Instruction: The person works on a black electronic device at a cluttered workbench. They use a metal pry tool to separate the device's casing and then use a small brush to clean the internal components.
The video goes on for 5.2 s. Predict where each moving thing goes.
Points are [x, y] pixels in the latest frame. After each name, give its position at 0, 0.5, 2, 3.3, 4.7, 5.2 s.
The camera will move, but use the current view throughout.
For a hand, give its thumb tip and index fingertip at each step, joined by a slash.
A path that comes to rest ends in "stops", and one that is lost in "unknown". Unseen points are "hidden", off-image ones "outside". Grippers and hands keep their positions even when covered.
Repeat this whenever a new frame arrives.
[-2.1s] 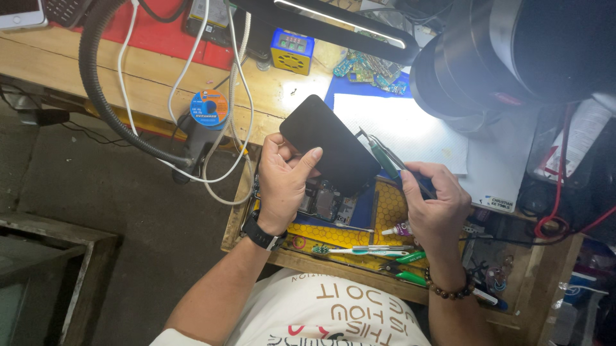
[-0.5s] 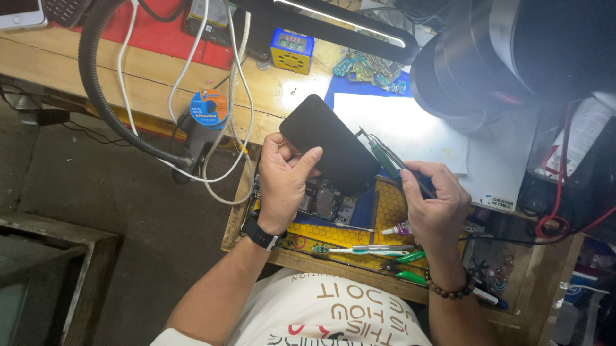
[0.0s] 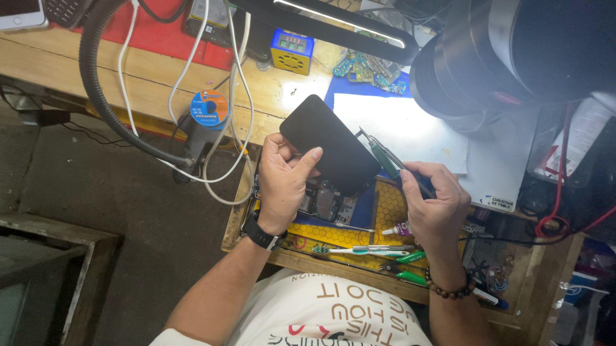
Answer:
black phone screen: [330, 145] [330, 145] [329, 144] [328, 144] [320, 154] [320, 155]
curved metal tweezers: [395, 161] [395, 161] [460, 159] [499, 177] stops
right hand: [405, 171]/[407, 166] [406, 170]/[409, 165] [465, 169]/[472, 167] [400, 194]/[408, 183] outside unknown

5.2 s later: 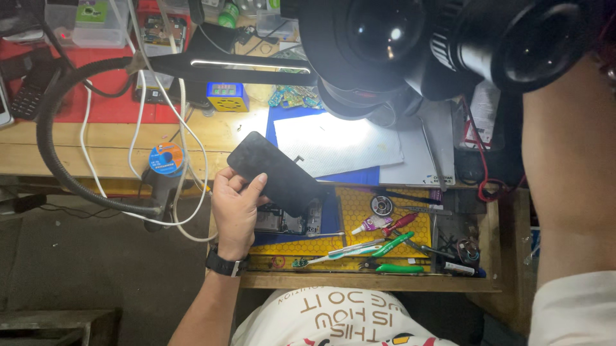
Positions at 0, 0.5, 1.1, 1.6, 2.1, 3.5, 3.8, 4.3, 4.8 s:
black phone screen: [275, 174] [273, 173] [280, 172] [280, 172] [279, 167] [282, 163] [282, 164] [289, 159] [283, 157]
left hand: [262, 177]/[246, 166] [262, 176]/[247, 165] [266, 173]/[251, 161] [267, 173]/[254, 161] [271, 170]/[244, 146] [302, 212]/[303, 164] [297, 201]/[278, 160] [272, 176]/[282, 161] [277, 165]/[284, 154]

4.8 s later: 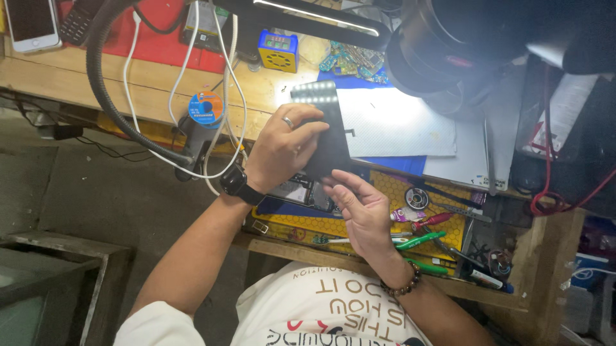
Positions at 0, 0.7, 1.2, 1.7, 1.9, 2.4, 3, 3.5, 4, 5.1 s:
black phone screen: [321, 130] [319, 127] [313, 128] [318, 135] [315, 136] [312, 131] [311, 129] stops
thin cleaning swab: [322, 217] [322, 217] [322, 217] [322, 217] [322, 217] [322, 217] [394, 220] [448, 211] outside outside
left hand: [314, 137]/[324, 126] [328, 185]/[342, 134] [323, 179]/[336, 136] [317, 182]/[328, 139] [317, 182]/[329, 138] [324, 183]/[332, 138] [324, 184]/[333, 138] [322, 181]/[334, 136] stops
right hand: [338, 189]/[334, 173] [366, 226]/[365, 215] [482, 235]/[486, 234] [438, 267]/[440, 259] [415, 264]/[417, 253] [355, 225]/[356, 220] [389, 229]/[387, 223] [435, 215]/[433, 211] outside outside

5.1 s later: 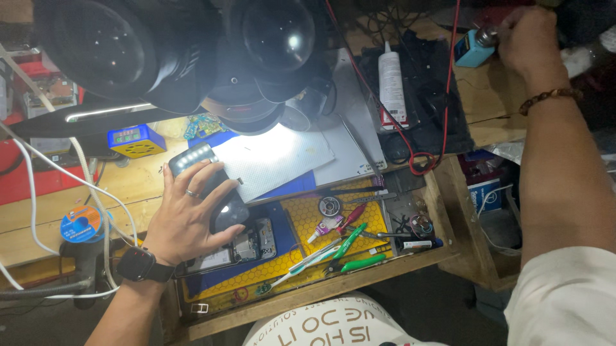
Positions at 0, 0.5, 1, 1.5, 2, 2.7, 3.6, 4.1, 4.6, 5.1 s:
thin cleaning swab: [501, 34] [498, 35] [374, 107] [258, 175] [255, 179] [254, 180] stops
right hand: [493, 18]/[497, 19] [499, 20]/[498, 22] [407, 114]/[410, 112] [249, 176]/[251, 172] [244, 180]/[247, 178] [245, 182]/[249, 181] stops

